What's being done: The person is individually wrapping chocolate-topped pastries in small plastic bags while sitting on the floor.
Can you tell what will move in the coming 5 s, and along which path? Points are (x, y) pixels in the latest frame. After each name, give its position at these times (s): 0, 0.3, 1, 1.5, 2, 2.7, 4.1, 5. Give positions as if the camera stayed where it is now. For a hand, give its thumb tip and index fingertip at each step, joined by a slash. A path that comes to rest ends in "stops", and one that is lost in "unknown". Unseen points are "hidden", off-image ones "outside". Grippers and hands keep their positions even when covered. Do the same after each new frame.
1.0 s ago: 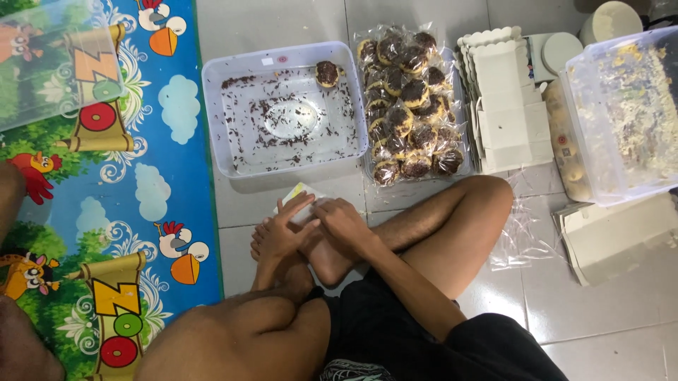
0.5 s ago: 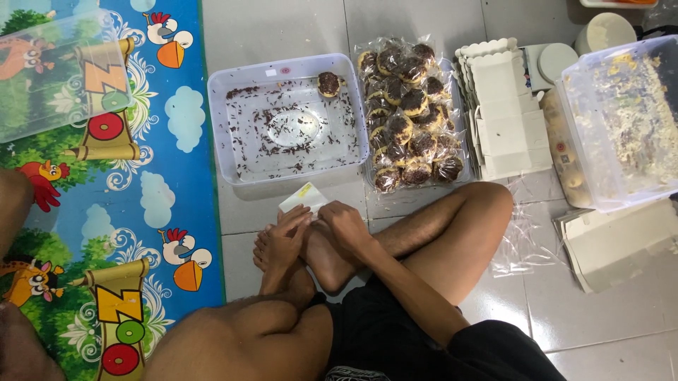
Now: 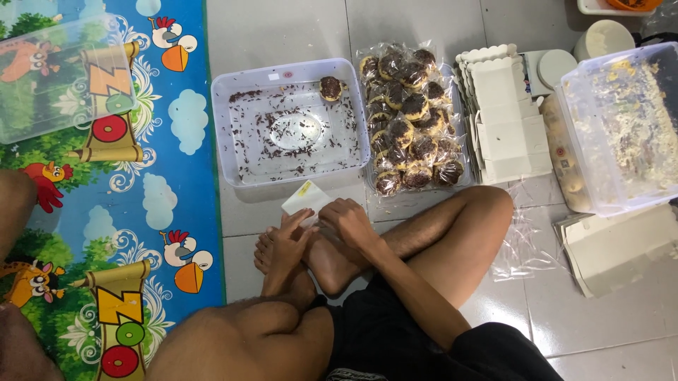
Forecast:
small clear plastic bag: hidden hidden (335, 205) (332, 211) (330, 216) (328, 207) (297, 161) (262, 147)
left hand: (313, 228)/(310, 211) (316, 231)/(313, 211) (322, 207)/(320, 204) (327, 203)/(329, 201) (335, 213)/(338, 207) (315, 200)/(315, 169) (276, 141)/(278, 131) (231, 133)/(242, 125)
right hand: (319, 219)/(321, 217) (323, 223)/(322, 224) (347, 198)/(365, 208) (341, 206)/(337, 199) (329, 228)/(322, 214) (318, 242)/(309, 216) (306, 178)/(297, 140) (321, 102)/(341, 76)

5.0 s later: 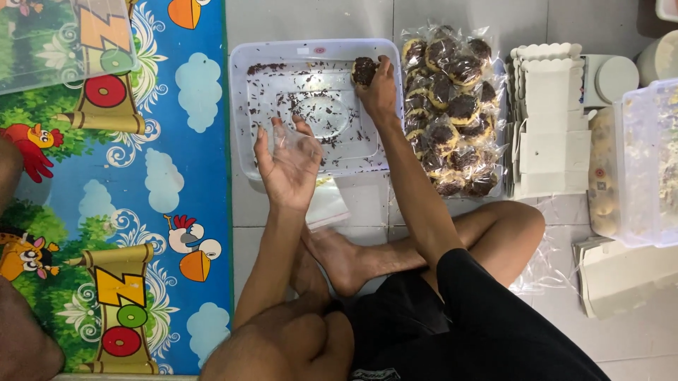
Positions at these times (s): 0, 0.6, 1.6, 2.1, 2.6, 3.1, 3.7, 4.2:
chocolate-topped pastry: (364, 71) (354, 78) (367, 183) (370, 173) (365, 173) (367, 174) (365, 170) (354, 167)
small clear plastic bag: (296, 150) (300, 147) (340, 161) (352, 156) (354, 159) (349, 160) (348, 155) (349, 162)
left hand: (262, 133)/(274, 122) (267, 129)/(284, 117) (312, 133)/(324, 109) (302, 141)/(327, 114) (320, 137)/(333, 116) (321, 138)/(330, 111) (334, 148)/(341, 116) (322, 142)/(325, 108)
right hand: (352, 84)/(380, 57) (344, 96)/(365, 70) (365, 211)/(379, 160) (367, 200)/(383, 151) (371, 200)/(388, 159) (372, 200)/(389, 169) (369, 195)/(389, 168) (364, 191)/(377, 163)

